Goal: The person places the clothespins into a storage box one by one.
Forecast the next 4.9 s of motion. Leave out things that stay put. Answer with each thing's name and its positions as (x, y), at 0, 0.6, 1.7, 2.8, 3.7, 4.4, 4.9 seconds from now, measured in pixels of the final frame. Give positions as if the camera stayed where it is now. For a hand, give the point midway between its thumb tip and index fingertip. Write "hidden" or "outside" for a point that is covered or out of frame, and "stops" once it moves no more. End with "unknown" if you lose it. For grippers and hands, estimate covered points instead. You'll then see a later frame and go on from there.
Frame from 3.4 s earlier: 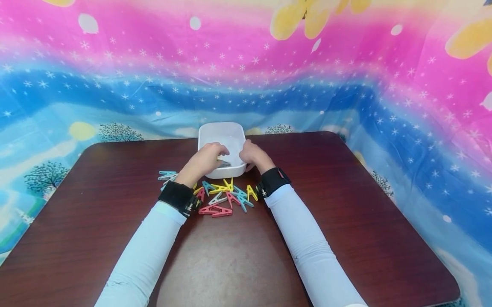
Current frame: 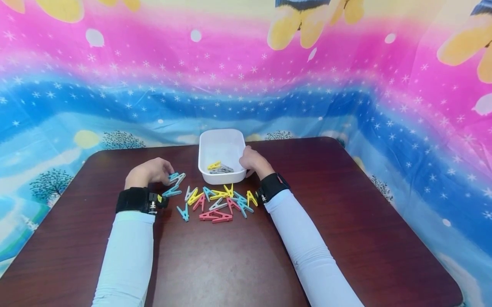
light blue clothespin: (173, 177) (172, 171) (206, 152) (212, 157) (213, 162) stops
left hand: (172, 179) (171, 172) (208, 153) (214, 158) (216, 161) (205, 156) (179, 171)

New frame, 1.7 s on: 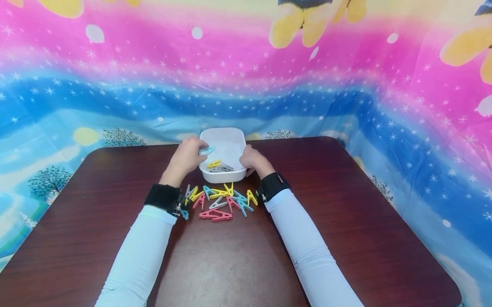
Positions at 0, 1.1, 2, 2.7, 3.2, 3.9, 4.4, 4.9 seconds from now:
light blue clothespin: (206, 151) (212, 156) (213, 161) stops
left hand: (209, 151) (214, 157) (217, 160) (205, 155) (180, 170) (182, 178) stops

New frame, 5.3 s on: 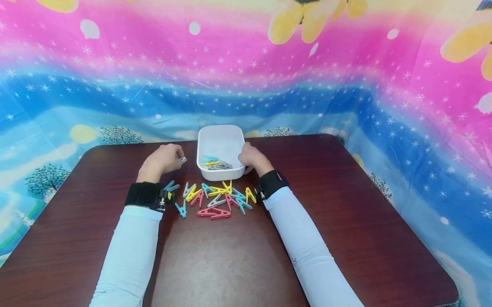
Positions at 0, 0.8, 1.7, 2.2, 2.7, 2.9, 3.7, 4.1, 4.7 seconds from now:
gray clothespin: (181, 161) (208, 147) (226, 159) (231, 159) stops
left hand: (183, 162) (212, 148) (226, 156) (218, 155) (196, 154) (186, 160) (174, 184) stops

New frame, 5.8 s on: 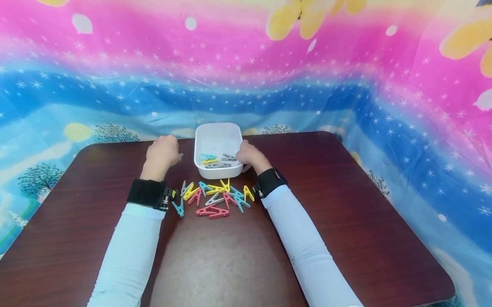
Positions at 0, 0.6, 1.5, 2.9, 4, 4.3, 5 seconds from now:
light blue clothespin: (179, 156) (210, 143) (211, 151) stops
left hand: (179, 157) (213, 141) (216, 145) (189, 171) (191, 181) stops

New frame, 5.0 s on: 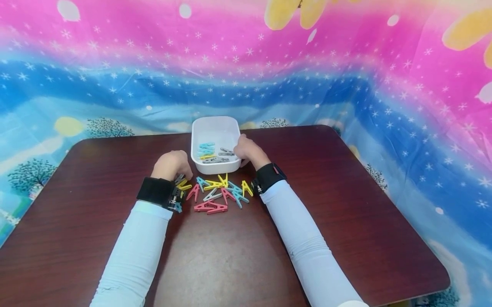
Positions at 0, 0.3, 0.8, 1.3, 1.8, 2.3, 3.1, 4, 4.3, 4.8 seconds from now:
gray clothespin: (180, 178) (180, 178) (178, 175) hidden hidden hidden (222, 139) (227, 147) stops
left hand: (188, 176) (188, 175) (187, 170) (185, 167) (183, 158) (187, 147) (224, 142) stops

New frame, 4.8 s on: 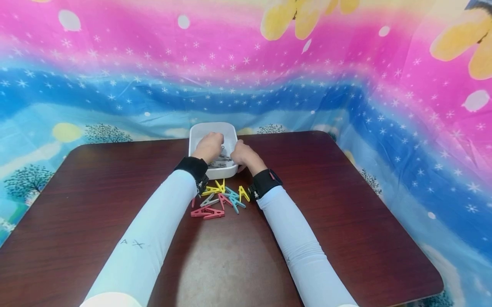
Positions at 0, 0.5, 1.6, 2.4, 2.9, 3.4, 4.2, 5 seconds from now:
yellow clothespin: (180, 191) (180, 191) (180, 191) (177, 194) (175, 194) (172, 194) (171, 186) (193, 150)
left hand: (224, 145) (219, 143) (187, 167) (184, 191) (183, 190) (179, 188) (182, 181) (181, 161)

